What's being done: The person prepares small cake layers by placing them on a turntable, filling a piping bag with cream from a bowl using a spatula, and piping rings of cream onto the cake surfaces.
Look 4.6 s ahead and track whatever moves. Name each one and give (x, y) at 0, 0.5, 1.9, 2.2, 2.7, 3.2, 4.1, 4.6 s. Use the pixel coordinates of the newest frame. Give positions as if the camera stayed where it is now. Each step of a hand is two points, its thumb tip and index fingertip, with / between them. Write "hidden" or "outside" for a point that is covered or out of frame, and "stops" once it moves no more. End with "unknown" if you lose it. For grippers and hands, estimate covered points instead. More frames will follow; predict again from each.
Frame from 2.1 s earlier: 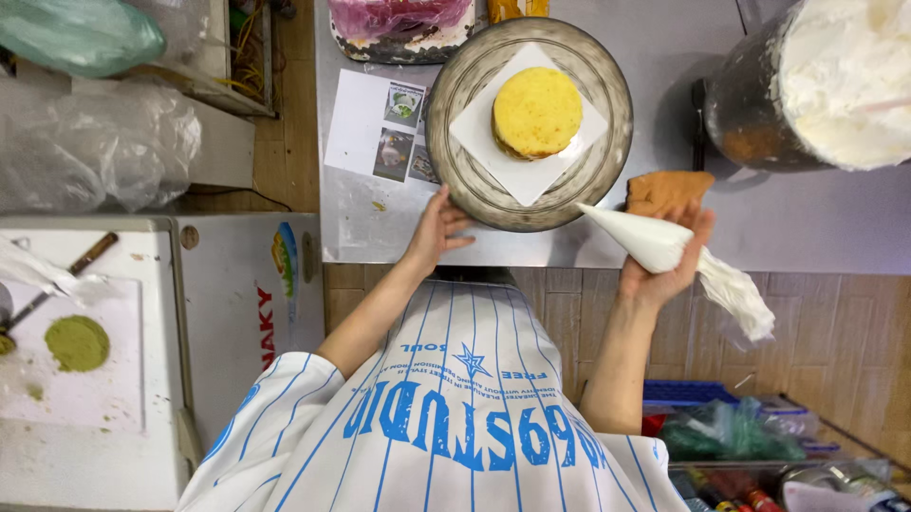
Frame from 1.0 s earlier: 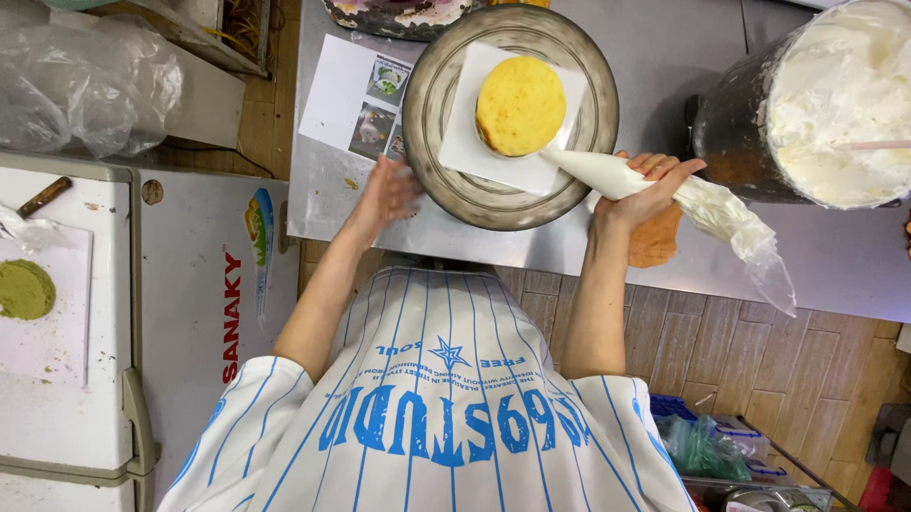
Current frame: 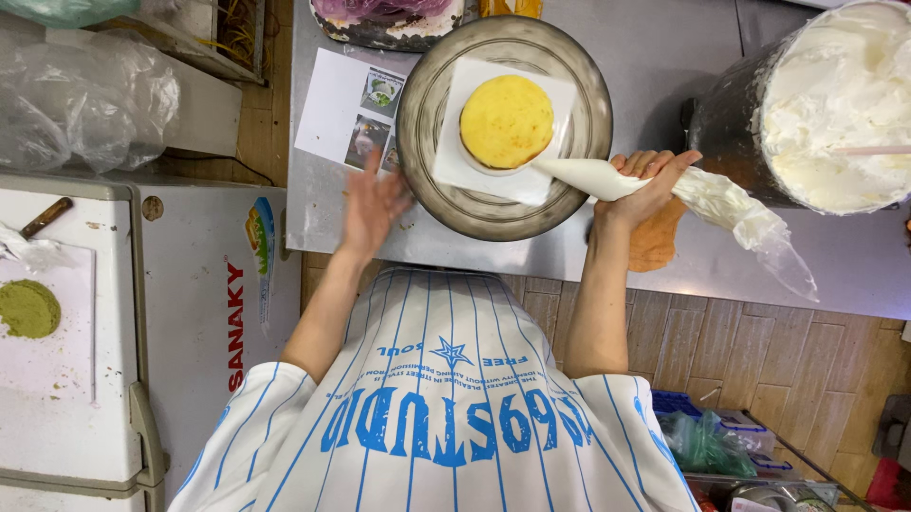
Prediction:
piping bag of white cream: (643, 182) (650, 183) (669, 175) (650, 222) (614, 209) (636, 196) (654, 184) (655, 168)
left hand: (354, 174)/(385, 156) (360, 177)/(400, 171) (380, 197)/(421, 185) (392, 194)/(427, 186) (440, 214)/(470, 229) (366, 154)/(379, 145) (343, 146)/(383, 134) (339, 157)/(387, 145)
right hand: (703, 161)/(653, 182) (712, 159)/(662, 179) (732, 168)/(692, 176) (684, 202)/(656, 194) (665, 190)/(612, 209) (686, 175)/(635, 195) (700, 165)/(648, 188) (701, 144)/(651, 169)

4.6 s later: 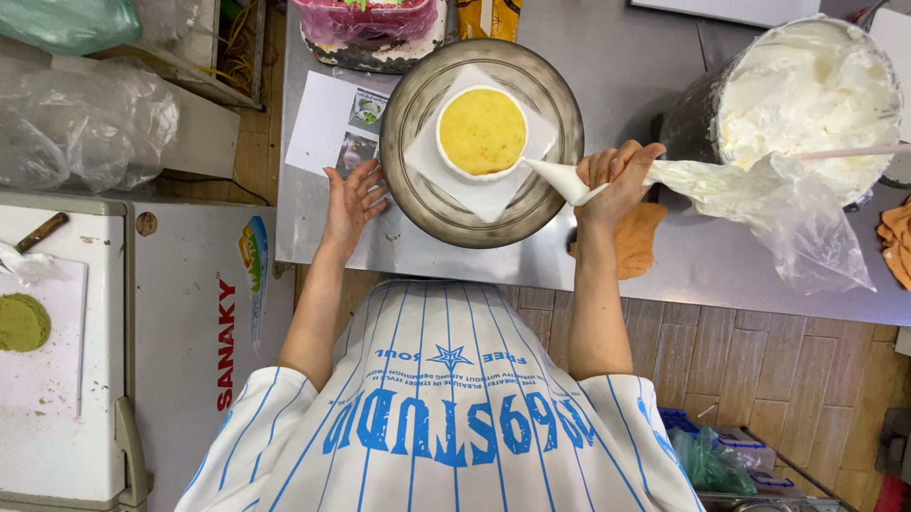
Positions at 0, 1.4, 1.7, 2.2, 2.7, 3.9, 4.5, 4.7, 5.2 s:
piping bag of white cream: (626, 176) (570, 184) (596, 176) (604, 144) (605, 124) (481, 254) (505, 274) (504, 271) (535, 279)
left hand: (325, 172)/(373, 161) (377, 193)/(396, 194) (306, 160)/(341, 141) (321, 177)/(368, 168) (363, 190)/(396, 191) (484, 272)/(482, 229) (522, 293)/(536, 276) (532, 297)/(538, 283) (544, 296)/(557, 273)
right hand: (666, 152)/(623, 178) (608, 162)/(562, 196) (633, 149)/(587, 187) (627, 113)/(586, 157) (590, 97)/(565, 144) (481, 271)/(479, 229) (487, 262)/(488, 243) (493, 269)/(494, 244) (521, 270)/(519, 256)

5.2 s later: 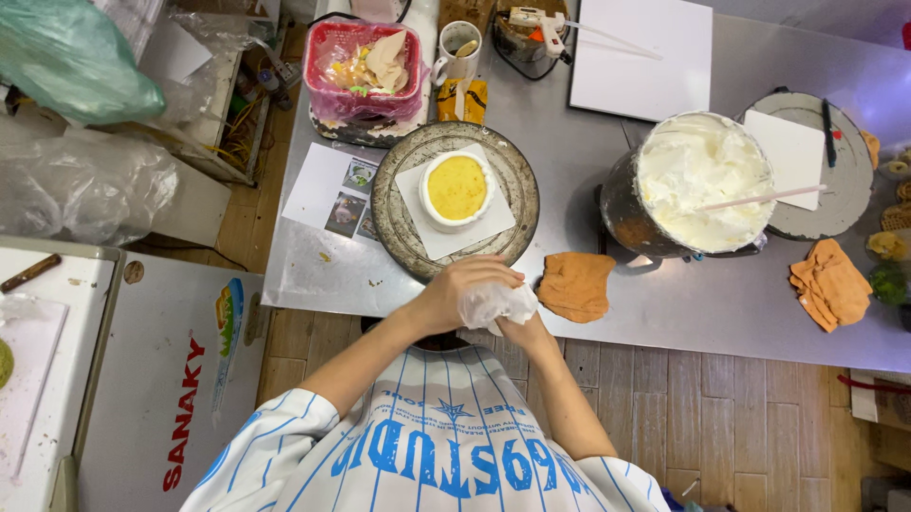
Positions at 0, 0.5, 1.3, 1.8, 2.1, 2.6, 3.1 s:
piping bag of white cream: (495, 303) (534, 347) (607, 231) (552, 143) (531, 131) (526, 167) (543, 147)
left hand: (502, 307)/(512, 286) (549, 341)/(557, 338) (439, 264)/(410, 228) (379, 296)/(361, 276) (377, 294)/(363, 276) (380, 293)/(369, 273) (380, 296)/(372, 280)
right hand: (484, 304)/(482, 291) (496, 318)/(494, 308) (598, 221)/(566, 253) (532, 126)/(520, 162) (507, 121)/(494, 156) (492, 169)/(490, 210) (515, 138)/(508, 170)

